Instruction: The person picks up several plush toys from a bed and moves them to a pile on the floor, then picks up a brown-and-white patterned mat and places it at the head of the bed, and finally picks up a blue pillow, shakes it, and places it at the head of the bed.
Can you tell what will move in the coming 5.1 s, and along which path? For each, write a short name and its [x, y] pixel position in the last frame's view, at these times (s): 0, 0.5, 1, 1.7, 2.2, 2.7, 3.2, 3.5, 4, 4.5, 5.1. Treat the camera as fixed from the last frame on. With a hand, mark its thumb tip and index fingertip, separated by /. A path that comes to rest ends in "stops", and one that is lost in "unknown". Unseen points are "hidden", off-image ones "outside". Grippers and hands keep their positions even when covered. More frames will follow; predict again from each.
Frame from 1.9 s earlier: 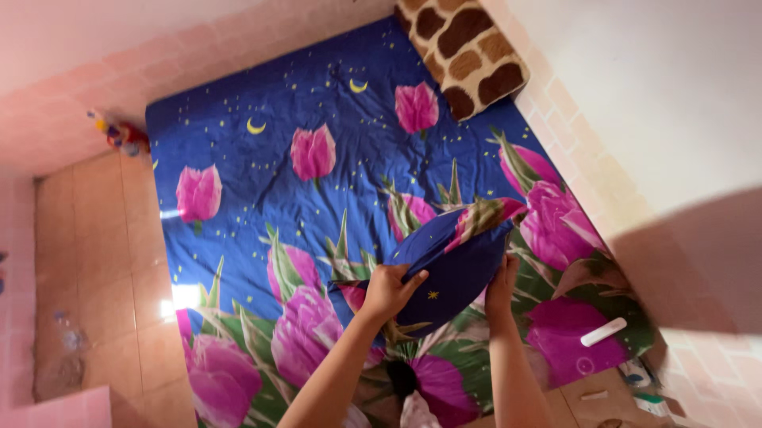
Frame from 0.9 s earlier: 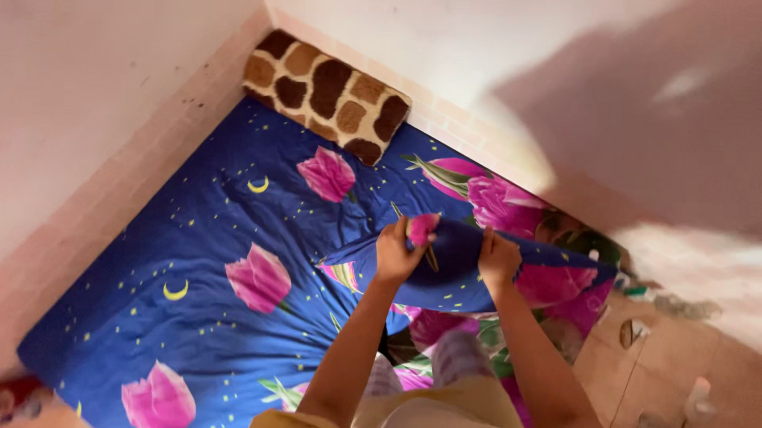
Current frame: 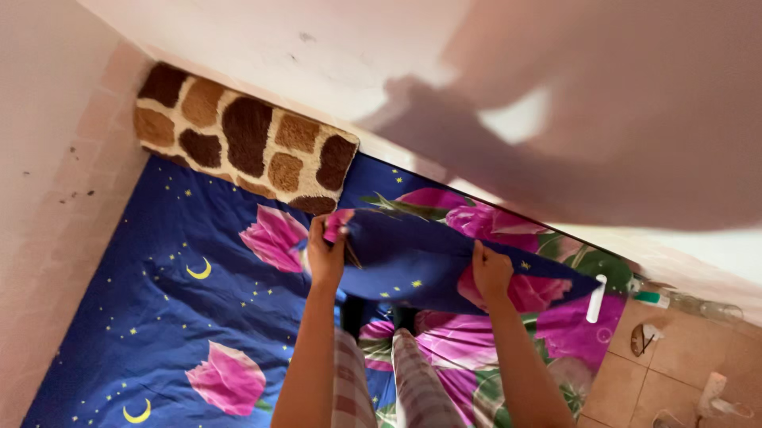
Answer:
blue tulip-print pillow: [429, 262] [411, 214] [413, 185] [425, 205] [416, 205] [417, 196] [410, 214] stops
left hand: [345, 230]/[335, 221] [346, 193]/[325, 177] [385, 206]/[382, 180] [371, 186]/[346, 183] [355, 178]/[340, 178] [412, 207]/[412, 189] [375, 214]/[364, 187] [367, 238]/[361, 208] [458, 265]/[459, 217] [584, 343]/[608, 300] outside
right hand: [477, 242]/[477, 251] [435, 208]/[442, 224] [435, 202]/[441, 204] [497, 224]/[514, 234] [502, 239]/[498, 245] [440, 209]/[449, 198] [472, 243]/[492, 228] [484, 277]/[512, 269] [535, 349]/[585, 356] outside outside

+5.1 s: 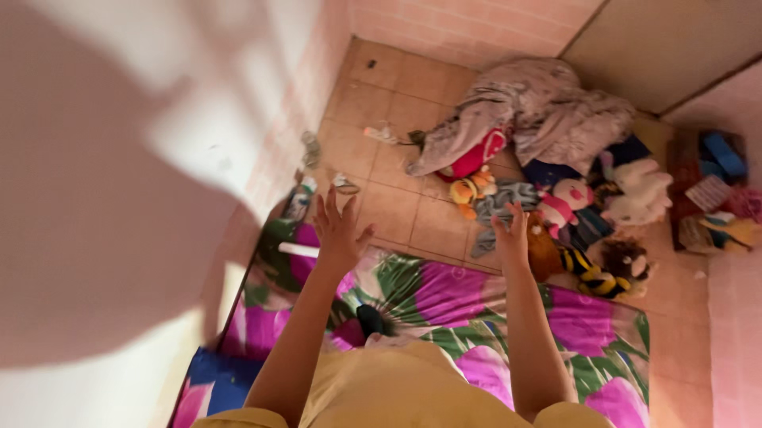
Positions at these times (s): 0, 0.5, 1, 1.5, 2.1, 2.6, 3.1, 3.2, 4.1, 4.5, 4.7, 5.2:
dark blue floral pillow: [577, 164] [577, 164] [577, 164] [577, 164] [577, 164] [577, 164] [570, 165] [590, 151] [606, 191] [595, 269] [565, 302] [509, 327]
left hand: [375, 227]/[355, 197] [445, 177]/[435, 149] [526, 100]/[528, 72] [580, 94]/[592, 71] [617, 116]/[627, 104] [558, 154]/[565, 147] [556, 142]/[571, 134] [577, 134]/[592, 118] [714, 132]/[734, 143] [713, 198]/[736, 222] [697, 243]/[722, 269] [637, 309]/[650, 341]
right hand: [494, 217]/[507, 206] [532, 221]/[556, 216] [585, 147]/[611, 147] [621, 171]/[626, 174] [621, 162]/[610, 166] [544, 186]/[546, 194] [576, 157]/[571, 162] [599, 139]/[592, 145] [652, 206]/[640, 213] [633, 275]/[632, 281] [594, 298]/[594, 307] [549, 324]/[541, 338]

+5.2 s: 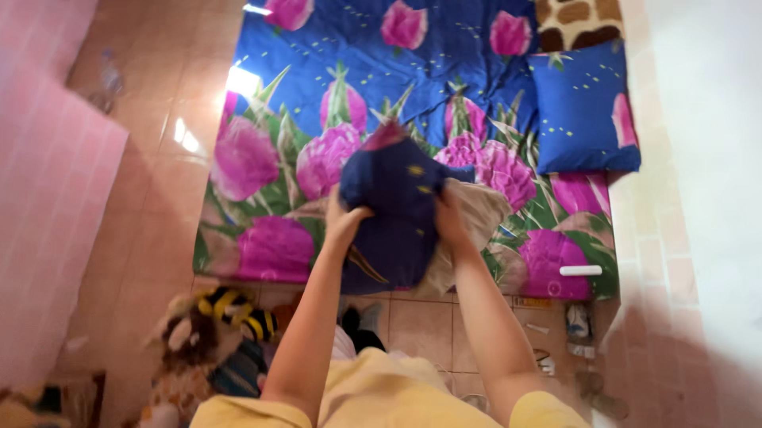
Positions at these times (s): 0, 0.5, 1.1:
beige cloth: [470, 226] [382, 183] [397, 187]
left hand: [368, 211]/[352, 182] [351, 210]/[338, 193] [390, 227]/[382, 213]
right hand: [433, 193]/[434, 181] [428, 229]/[434, 221] [429, 228]/[436, 227]

